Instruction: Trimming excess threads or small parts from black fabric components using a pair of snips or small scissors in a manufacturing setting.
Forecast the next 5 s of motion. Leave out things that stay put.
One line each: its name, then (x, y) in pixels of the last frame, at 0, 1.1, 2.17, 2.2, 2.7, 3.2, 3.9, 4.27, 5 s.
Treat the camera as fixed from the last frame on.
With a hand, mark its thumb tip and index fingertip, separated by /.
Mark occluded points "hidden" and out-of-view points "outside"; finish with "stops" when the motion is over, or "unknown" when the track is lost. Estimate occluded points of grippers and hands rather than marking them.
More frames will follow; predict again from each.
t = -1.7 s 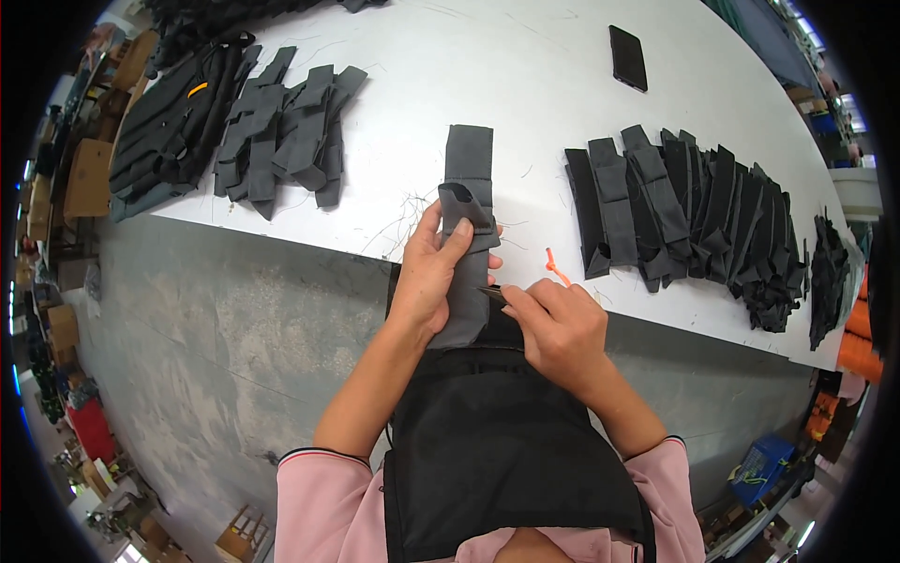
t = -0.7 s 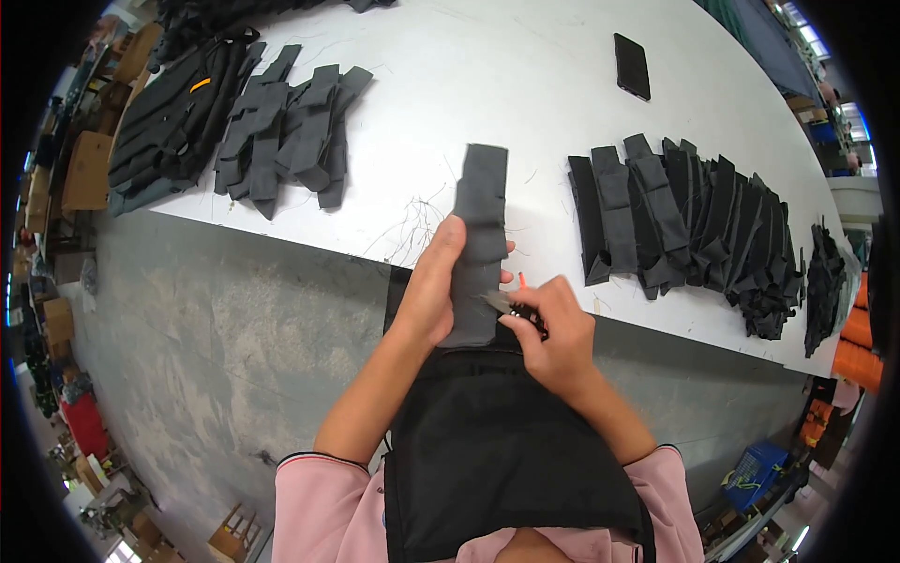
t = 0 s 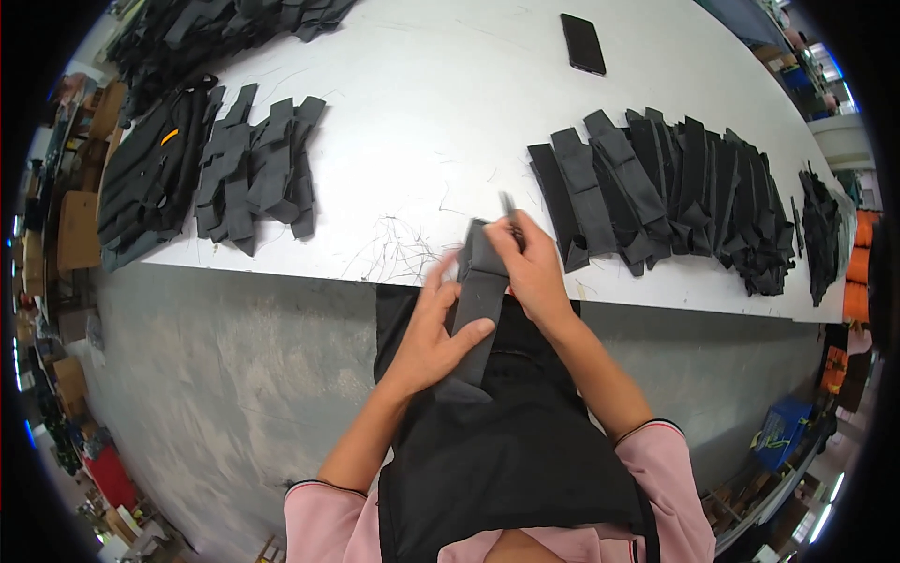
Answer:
black thread snips with orange cord: (513, 225) (511, 297) (511, 281) (503, 274) (517, 290) (509, 269) (517, 285) (498, 307) (520, 308)
dark gray fabric strap: (478, 307) (453, 311) (450, 309) (448, 303) (460, 253) (469, 275) (470, 282) (474, 282) (451, 293)
left hand: (495, 323)/(473, 297) (456, 297)/(460, 295) (453, 258)/(456, 265) (449, 242)/(453, 252) (450, 259)/(443, 232) (470, 287)/(467, 289) (468, 285)/(471, 289) (468, 286)/(472, 295) (440, 264)/(454, 266)
right hand: (490, 229)/(490, 235) (509, 304)/(512, 285) (494, 292)/(500, 272) (492, 289)/(500, 268) (485, 298)/(486, 299) (481, 272)/(486, 273) (511, 289)/(518, 272) (499, 302)/(494, 278) (509, 316)/(516, 293)

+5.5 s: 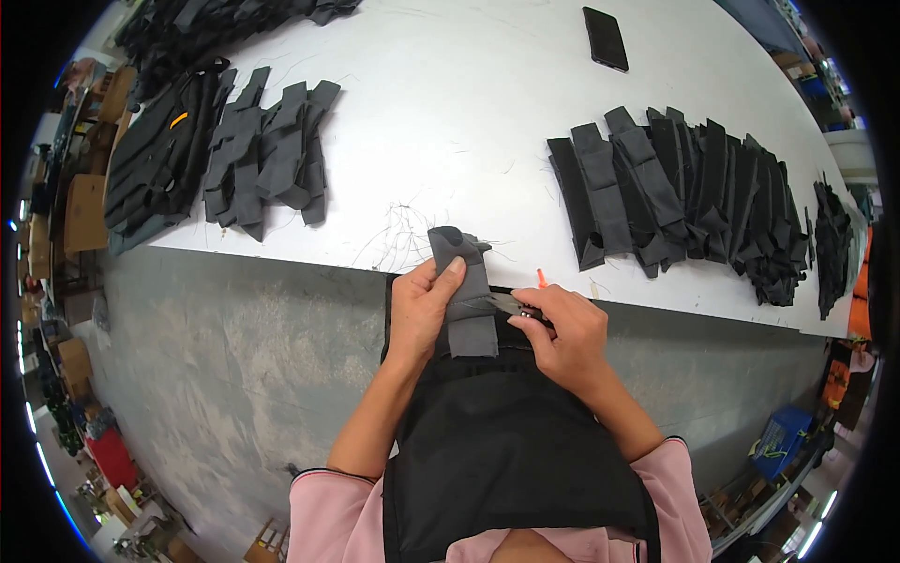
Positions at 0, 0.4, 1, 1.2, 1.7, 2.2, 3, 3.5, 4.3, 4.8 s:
black thread snips with orange cord: (520, 308) (504, 314) (536, 317) (537, 305) (576, 214) (554, 228) (527, 234) (545, 218) (469, 194) (505, 233)
dark gray fabric strap: (465, 291) (471, 295) (480, 293) (460, 277) (254, 166) stops
dark gray fabric strap with black panel: (572, 201) (572, 201) (572, 201) (572, 201) (572, 201) (525, 209) (489, 230) (464, 159) (452, 202) (462, 268)
dark gray fabric strap: (602, 189) (602, 189) (602, 189) (602, 189) (593, 167) (494, 185) (484, 260) (468, 150) stops
left hand: (458, 259)/(470, 262) (465, 262)/(476, 262) (467, 251)/(484, 256) (434, 251)/(446, 266) (205, 199)/(194, 159) (520, 220)/(523, 198) (477, 248)/(485, 237) (451, 139)/(465, 141) (433, 212)/(430, 188) (428, 218)/(458, 240)
right hand: (518, 314)/(522, 296) (501, 325)/(512, 306) (522, 325)/(535, 307) (517, 312)/(526, 290) (565, 220)/(591, 198) (520, 245)/(532, 218) (525, 248)/(513, 215) (536, 219)/(531, 213) (440, 217)/(468, 184) (495, 264)/(485, 248)

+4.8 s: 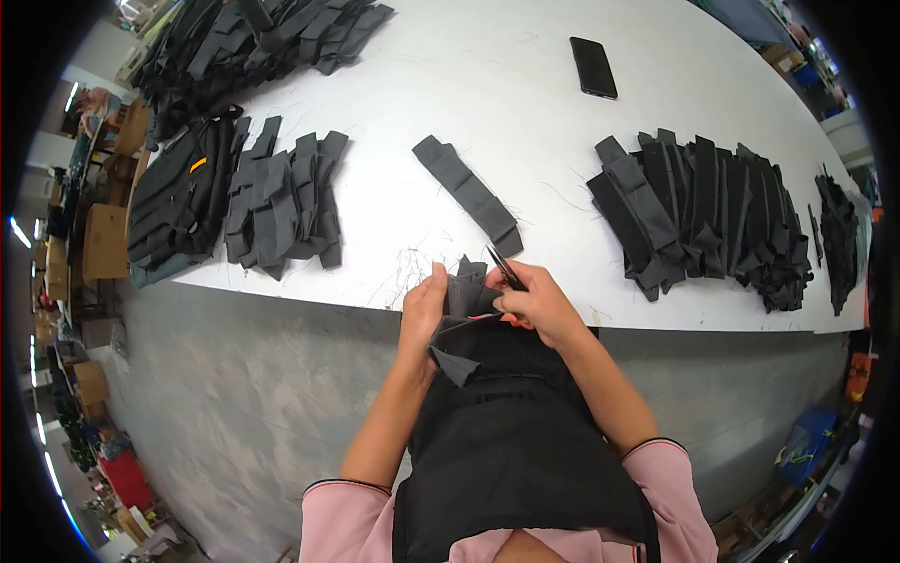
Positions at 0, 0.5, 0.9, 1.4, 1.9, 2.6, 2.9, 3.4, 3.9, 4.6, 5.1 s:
black thread snips with orange cord: (506, 272) (504, 307) (507, 314) (522, 328) (509, 329) (505, 337) (514, 345) (497, 359) (500, 358) (497, 358) (495, 352)
dark gray fabric strap with black panel: (464, 307) (465, 325) (468, 334) (471, 346) (477, 349) (473, 351) (468, 347) (463, 349) stops
left hand: (435, 261)/(463, 280) (445, 266)/(468, 294) (460, 277)/(472, 312) (469, 291)/(479, 328) (476, 294)/(480, 329) (479, 294)/(476, 322) (474, 292)/(479, 329) (473, 293)/(482, 328) (476, 296)/(482, 331) stops
right hand: (497, 301)/(488, 287) (511, 319)/(505, 293) (523, 320)/(504, 306) (523, 343)/(517, 323) (521, 338)/(513, 322) (517, 348)/(514, 332) (525, 350)/(517, 336) (507, 368)/(503, 354) (514, 368)/(509, 351) (509, 368)/(503, 350) (508, 366)/(502, 350)

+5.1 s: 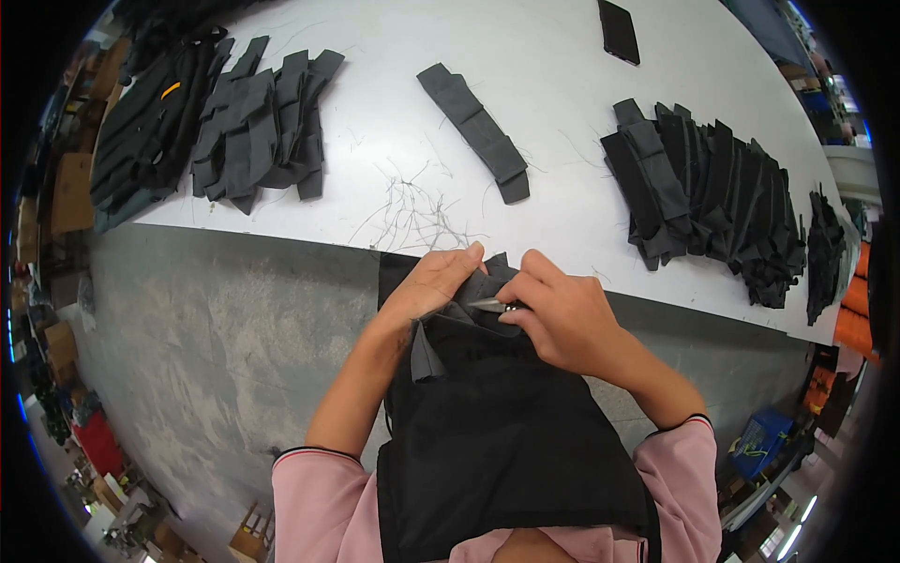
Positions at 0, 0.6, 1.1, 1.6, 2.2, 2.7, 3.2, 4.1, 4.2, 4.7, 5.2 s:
black thread snips with orange cord: (501, 305) (551, 273) (518, 282) (505, 279) (525, 277) (498, 299) (485, 322) (483, 284) (492, 289) (521, 293) (524, 292)
dark gray fabric strap with black panel: (468, 301) (501, 272) (464, 243) (464, 242) (464, 242) (458, 234) (460, 236) (457, 236) (462, 242) stops
left hand: (482, 246)/(484, 285) (494, 293)/(500, 253) (487, 277)/(467, 238) (487, 281)/(468, 239) (475, 272)/(455, 235) (432, 224)/(476, 224) (431, 218)/(479, 217) (432, 241)/(464, 224) (437, 243)/(467, 223) (434, 240)/(458, 228) (438, 246)/(461, 234)
right hand: (513, 322)/(510, 304) (532, 270)/(531, 260) (528, 298)/(529, 269) (523, 300)/(517, 269) (526, 286)/(525, 263) (487, 309)/(497, 286) (483, 329)/(490, 306) (492, 294)/(497, 279) (498, 298)/(503, 285) (518, 300)/(530, 281) (521, 303)/(533, 287)

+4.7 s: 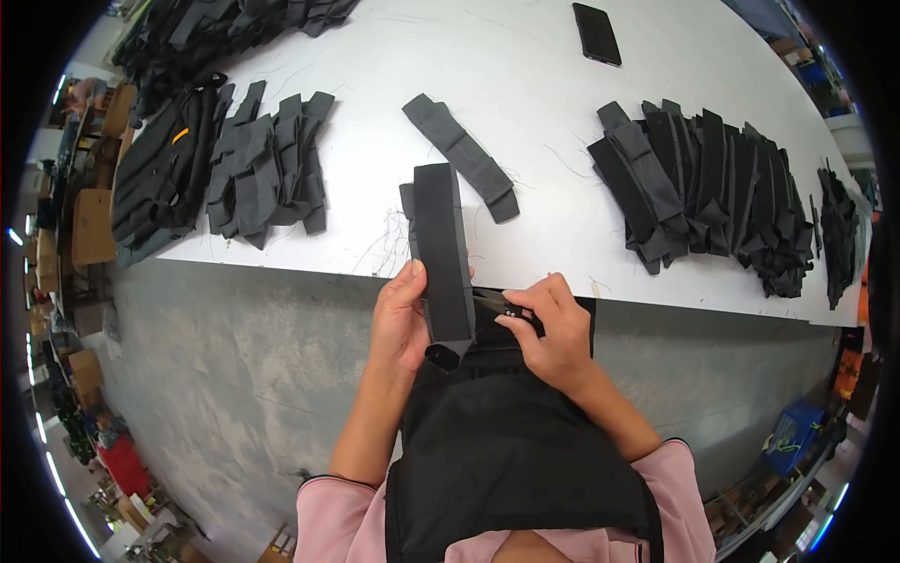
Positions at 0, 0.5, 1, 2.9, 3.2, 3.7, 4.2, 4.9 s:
black thread snips with orange cord: (509, 308) (512, 308) (493, 319) (469, 332) (480, 331) (499, 330) (517, 280) (517, 289)
dark gray fabric strap with black panel: (443, 263) (446, 267) (443, 266) (461, 284) (450, 278) (452, 286) (457, 294) (465, 308)
left hand: (423, 265)/(447, 252) (428, 269)/(451, 256) (422, 270)/(446, 265) (466, 284)/(465, 307) (420, 267)/(455, 283) (431, 269)/(475, 267) (447, 276)/(467, 280) (442, 279)/(474, 292)
right hand: (507, 315)/(516, 296) (510, 319)/(519, 302) (500, 330)/(505, 310) (472, 335)/(475, 321) (484, 337)/(488, 320) (476, 351)/(483, 335) (513, 287)/(520, 269) (502, 299)/(512, 276)

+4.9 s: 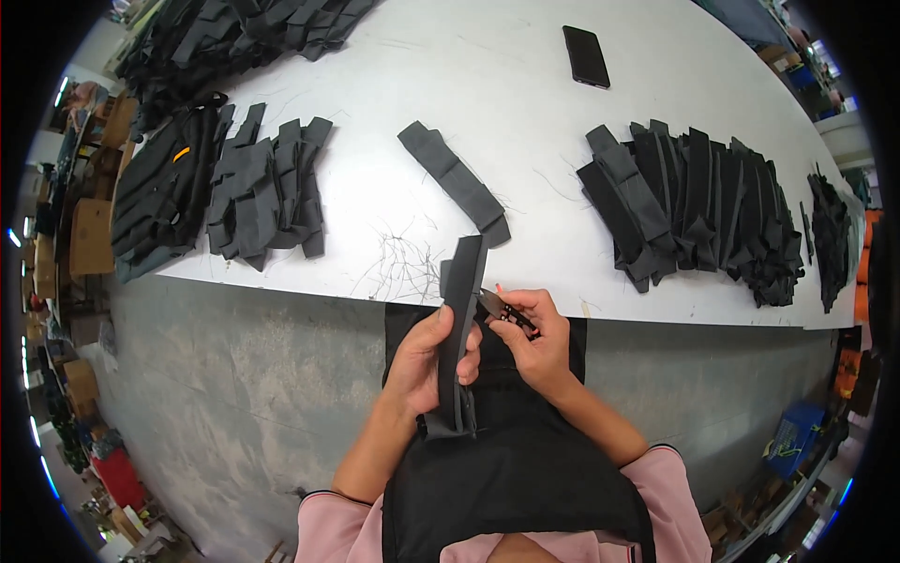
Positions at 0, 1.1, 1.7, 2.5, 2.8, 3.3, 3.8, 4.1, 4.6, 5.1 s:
black thread snips with orange cord: (508, 311) (489, 305) (527, 270) (514, 282) (512, 280) (529, 278) (522, 283) (521, 262) (532, 294) (516, 313)
dark gray fabric strap with black panel: (458, 331) (461, 325) (469, 332) (457, 296) (451, 296) (451, 297) (450, 299) (473, 299) (457, 310) (462, 314)
left hand: (436, 303)/(466, 316) (464, 314)/(474, 312) (463, 304)/(481, 275) (478, 316)/(472, 270) (471, 314)/(466, 271) (474, 315)/(467, 276) (470, 321)/(465, 288) (493, 323)/(473, 271) (463, 302)/(470, 297) (471, 308)/(474, 302)
right hand: (494, 321)/(503, 299) (496, 312)/(491, 292) (495, 287)/(498, 265) (517, 290)/(520, 272) (515, 286)/(518, 269) (523, 286)/(532, 269) (516, 292)/(526, 275) (495, 271)/(498, 272) (518, 297)/(531, 280) (510, 316)/(513, 300)

